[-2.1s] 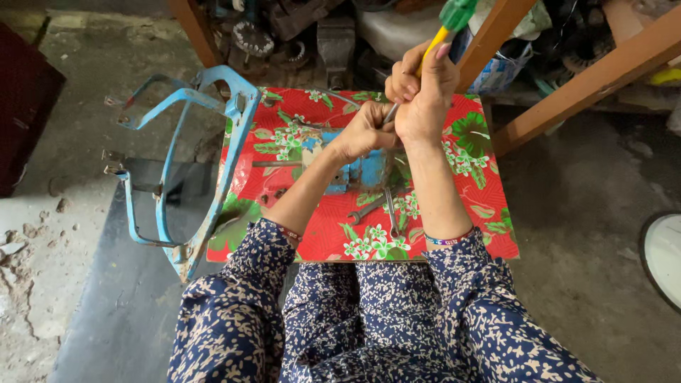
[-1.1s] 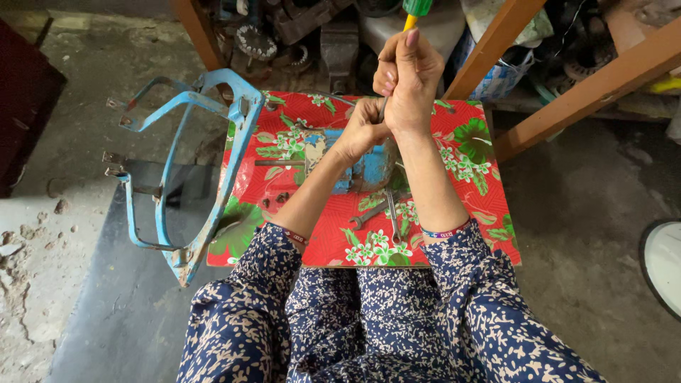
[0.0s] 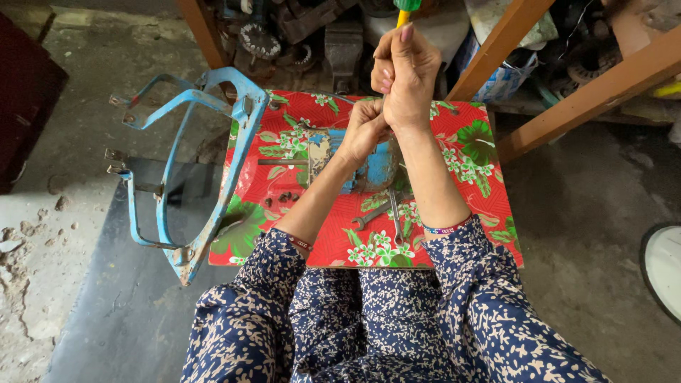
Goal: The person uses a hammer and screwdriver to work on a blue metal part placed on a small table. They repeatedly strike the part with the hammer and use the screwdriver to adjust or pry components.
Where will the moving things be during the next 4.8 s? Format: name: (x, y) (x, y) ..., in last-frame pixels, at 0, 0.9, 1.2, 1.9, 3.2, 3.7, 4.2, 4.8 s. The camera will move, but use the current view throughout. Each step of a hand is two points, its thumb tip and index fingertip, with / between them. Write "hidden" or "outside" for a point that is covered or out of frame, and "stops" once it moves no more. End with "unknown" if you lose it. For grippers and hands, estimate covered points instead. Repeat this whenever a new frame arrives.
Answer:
green and yellow screwdriver: (397, 49) (374, 43) (379, 44) (391, 48) (436, 51) (439, 49) (435, 48) (428, 43)
left hand: (393, 107)/(386, 125) (389, 99)/(385, 118) (388, 99)/(386, 117) (390, 111)/(399, 111) (405, 111)/(400, 126) (406, 110)/(399, 125) (403, 112)/(402, 121) (395, 105)/(396, 119)
right hand: (409, 29)/(384, 56) (380, 24)/(363, 56) (400, 17)/(370, 52) (408, 32)/(387, 65) (460, 32)/(425, 56) (462, 32)/(427, 55) (455, 35)/(422, 60) (463, 10)/(431, 52)

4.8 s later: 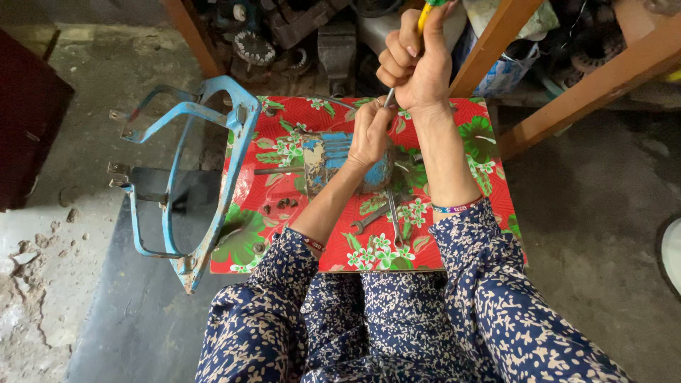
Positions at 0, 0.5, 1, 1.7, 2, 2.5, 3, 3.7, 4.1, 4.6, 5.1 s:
green and yellow screwdriver: (415, 43) (429, 52) (436, 54) (445, 54) (450, 54) (455, 61) (419, 49) (407, 38) (407, 39) (412, 47) (401, 53)
left hand: (387, 106)/(389, 120) (393, 109)/(390, 126) (396, 116)/(389, 131) (401, 114)/(390, 133) (405, 112)/(391, 134) (406, 114)/(392, 139) (384, 105)/(371, 130) (388, 108)/(385, 123) (392, 107)/(388, 123) (392, 111)/(391, 125) (394, 121)/(386, 125)
right hand: (447, 7)/(419, 51) (466, 22)/(429, 60) (472, 32)/(435, 64) (481, 33)/(439, 60) (486, 34)/(446, 59) (491, 39)/(448, 68) (449, 21)/(415, 62) outside/(400, 27) outside/(404, 36) (461, 1)/(412, 44) (424, 32)/(402, 73)

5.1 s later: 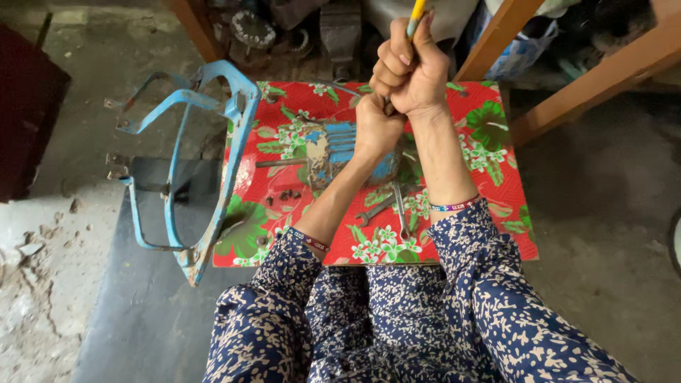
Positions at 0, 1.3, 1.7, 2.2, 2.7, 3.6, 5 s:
green and yellow screwdriver: (409, 40) (435, 42) (448, 35) (449, 99) (415, 176) hidden (420, 171)
blue electric motor: (351, 154) (352, 156) (353, 153) (354, 162) (353, 163) (347, 156) (332, 140)
left hand: (401, 112)/(393, 116) (420, 123)/(409, 124) (417, 120)/(408, 119) (336, 99)/(329, 98) (326, 121)/(324, 128) (321, 117)/(319, 116) (342, 168)/(301, 154)
right hand: (433, 17)/(409, 62) (464, 33)/(428, 66) (472, 22)/(434, 57) (451, 99)/(442, 116) (409, 175)/(416, 163) (350, 112)/(354, 110) (361, 146)/(361, 124)

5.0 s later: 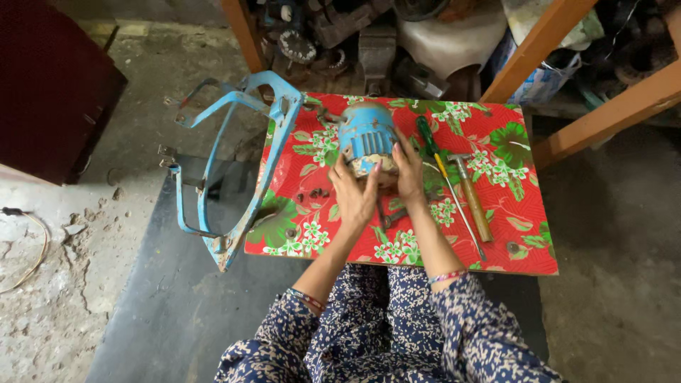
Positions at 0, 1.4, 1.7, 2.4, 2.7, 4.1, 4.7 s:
long silver wrench: hidden (443, 140) (430, 177) stops
left hand: (377, 167)/(338, 153) (368, 120)/(359, 99) (367, 120)/(357, 100) (371, 114)/(356, 91) (371, 109)/(335, 89) (361, 104)/(328, 93) (357, 103)/(330, 91)
right hand: (395, 148)/(396, 130) (456, 161)/(459, 164) (472, 171)/(466, 169) (382, 188)/(379, 205) (388, 176)/(397, 187) (401, 179)/(407, 192) (404, 178)/(402, 198)

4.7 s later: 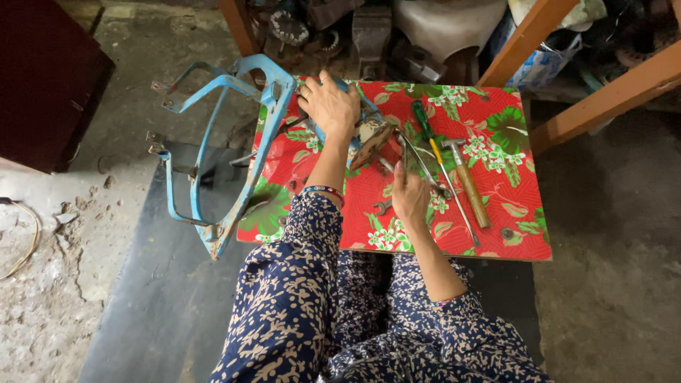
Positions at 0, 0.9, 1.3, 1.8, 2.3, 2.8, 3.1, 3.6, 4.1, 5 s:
wooden-handled hammer: (469, 184) (469, 184) (469, 184) (469, 184) (469, 184) (469, 184) (469, 184) (465, 182) (395, 194) (368, 201)
right hand: (398, 163)/(397, 183) (400, 164)/(397, 177) (401, 164)/(401, 178) (402, 164)/(403, 181) (404, 167)/(401, 181) (394, 170)/(402, 177) (417, 164)/(420, 176) (458, 179)/(474, 179) (403, 193)/(384, 196) (359, 206)/(347, 209)

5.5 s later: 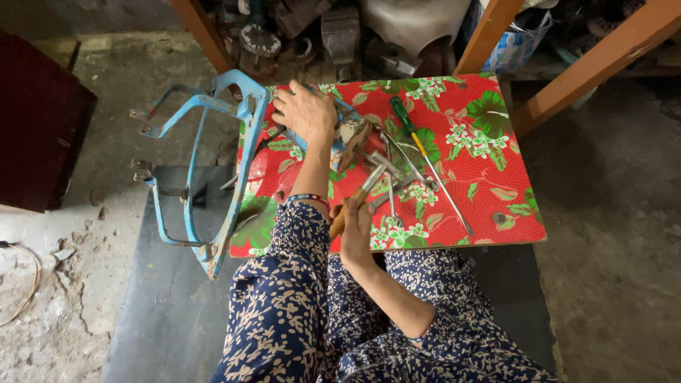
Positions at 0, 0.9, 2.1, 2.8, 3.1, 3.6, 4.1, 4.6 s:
wooden-handled hammer: (355, 199) (358, 180) (355, 202) (343, 197) (352, 198) (352, 208) (349, 186) (379, 184)
right hand: (355, 200)/(343, 204) (363, 172)/(353, 175) (353, 204)/(341, 209) (348, 188)/(339, 197) (354, 190)/(347, 196) (358, 201)/(342, 212) (355, 180)/(346, 186) (380, 175)/(372, 180)

